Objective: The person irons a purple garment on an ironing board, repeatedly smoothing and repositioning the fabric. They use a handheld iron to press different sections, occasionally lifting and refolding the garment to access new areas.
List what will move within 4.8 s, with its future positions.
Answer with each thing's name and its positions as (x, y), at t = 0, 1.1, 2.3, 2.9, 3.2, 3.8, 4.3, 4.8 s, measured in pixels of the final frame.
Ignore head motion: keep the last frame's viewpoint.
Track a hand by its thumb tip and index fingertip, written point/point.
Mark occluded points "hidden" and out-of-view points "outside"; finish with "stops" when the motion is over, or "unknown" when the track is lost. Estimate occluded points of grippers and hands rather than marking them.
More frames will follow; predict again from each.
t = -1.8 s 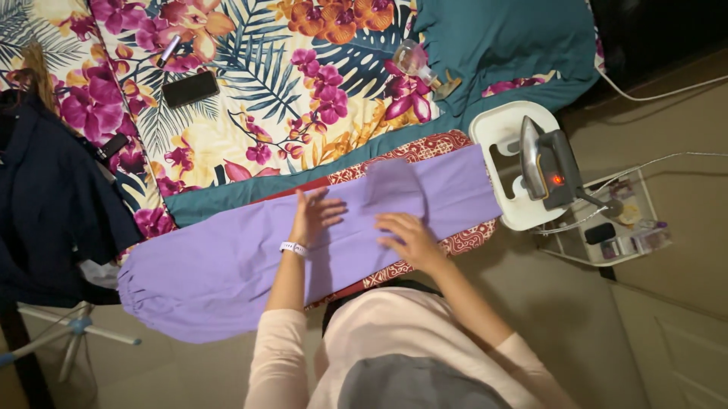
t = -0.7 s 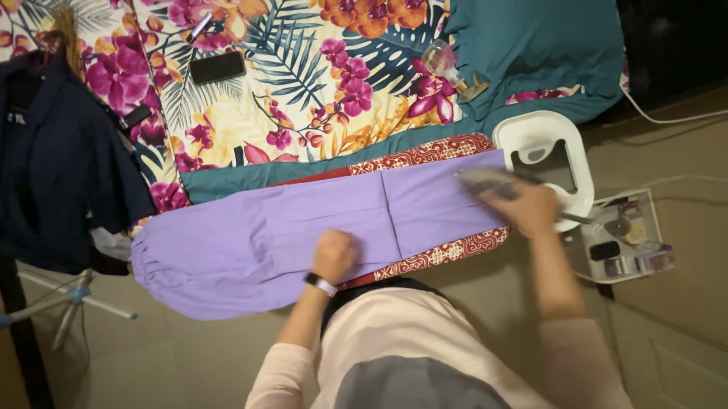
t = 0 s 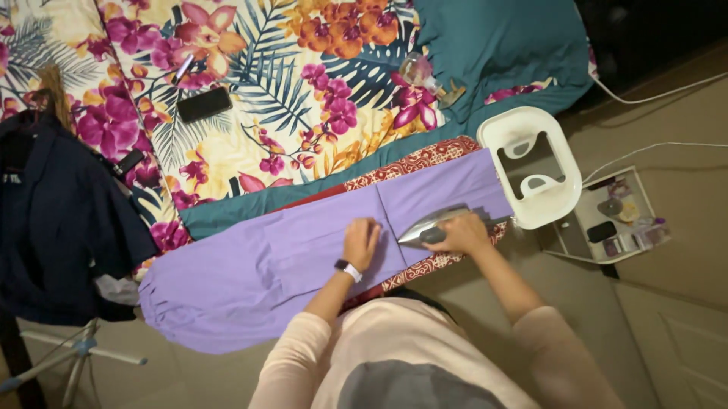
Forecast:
grey and silver clothes iron: (441, 229) (473, 190) (446, 193) (395, 216) (375, 226) (356, 252) (364, 249) (382, 256)
left hand: (379, 228)/(377, 224) (385, 172)/(380, 168) (401, 269)/(408, 250) (263, 278)/(255, 269) (313, 247)/(311, 241) (347, 301)/(348, 299) (335, 306)/(334, 302) (337, 292)/(336, 288)
right hand: (425, 250)/(439, 228) (469, 189)/(483, 197) (442, 188)/(459, 196) (398, 212)/(418, 212) (379, 225)/(396, 221) (366, 268)/(376, 248) (373, 260)/(393, 242) (392, 265)/(409, 244)

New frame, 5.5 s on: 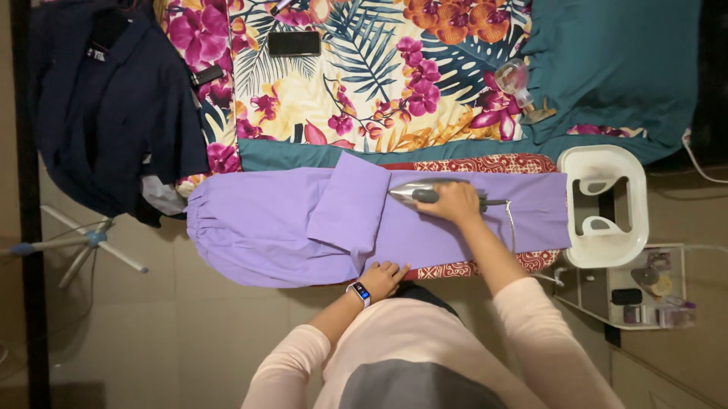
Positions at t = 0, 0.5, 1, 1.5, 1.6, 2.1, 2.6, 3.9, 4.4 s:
grey and silver clothes iron: (430, 195) (429, 180) (461, 204) (445, 210) (453, 211) (522, 197) (536, 210) (308, 278) (288, 285)
purple trousers: (375, 220) (375, 220) (375, 220) (375, 220) (375, 220) (375, 220) (375, 220) (353, 229) (369, 211)
left hand: (397, 285)/(410, 263) (395, 282)/(410, 263) (393, 282)/(411, 261) (412, 250)/(407, 236) (428, 246)/(421, 223) (448, 255)/(454, 224) (383, 256)/(393, 246) (240, 279)/(241, 276) (250, 281)/(249, 274)
right hand: (415, 207)/(439, 198) (415, 178)/(442, 179) (449, 211)/(469, 202) (432, 212)/(453, 215) (441, 209)/(464, 218) (522, 190)/(535, 203) (536, 201)/(552, 216) (293, 294)/(311, 279) (278, 298)/(297, 282)

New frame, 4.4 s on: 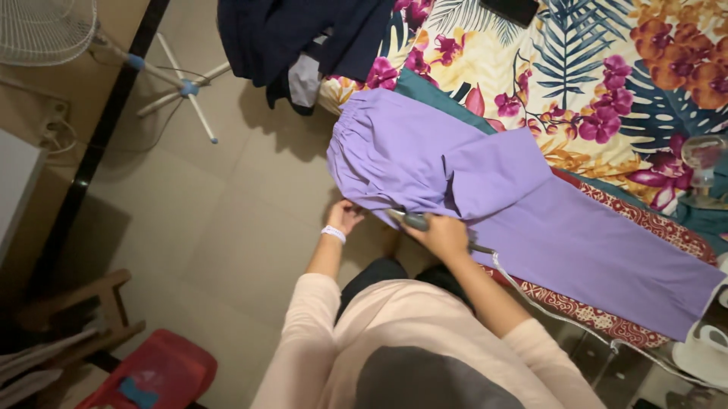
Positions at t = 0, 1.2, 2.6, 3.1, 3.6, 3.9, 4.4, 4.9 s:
grey and silver clothes iron: (421, 224) (622, 236) (602, 248) (681, 301) outside outside outside outside
purple trousers: (500, 207) (523, 218) (547, 224) (492, 221) (531, 227) (490, 229) (550, 236) (519, 231)
left hand: (354, 202)/(353, 195) (535, 217)/(542, 196) (540, 221)/(539, 209) (483, 198)/(451, 185) (550, 251)/(550, 233) (468, 215)/(454, 206) (690, 353)/(683, 349) (571, 225)/(572, 217)
right hand: (406, 230)/(428, 226) (621, 223)/(632, 243) (594, 242)/(604, 258) (692, 288)/(698, 315) outside outside (678, 322)/(682, 324) (725, 321)/(716, 320)

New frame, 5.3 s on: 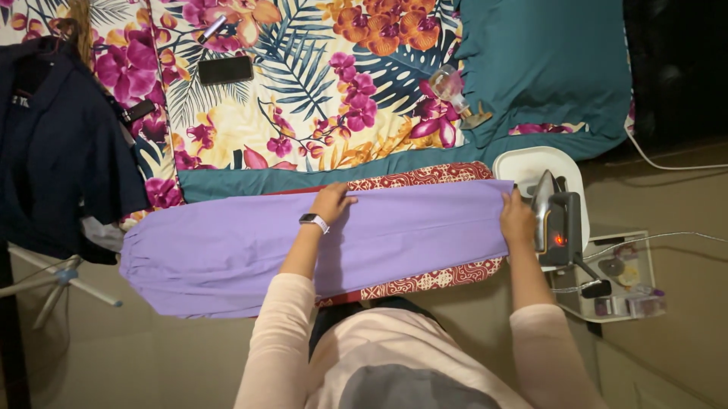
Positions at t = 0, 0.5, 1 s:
left hand: (356, 200)/(349, 192) (395, 226)/(391, 200) (238, 236)/(220, 230)
right hand: (504, 194)/(509, 198) (459, 213)/(477, 187) (558, 193)/(575, 211)

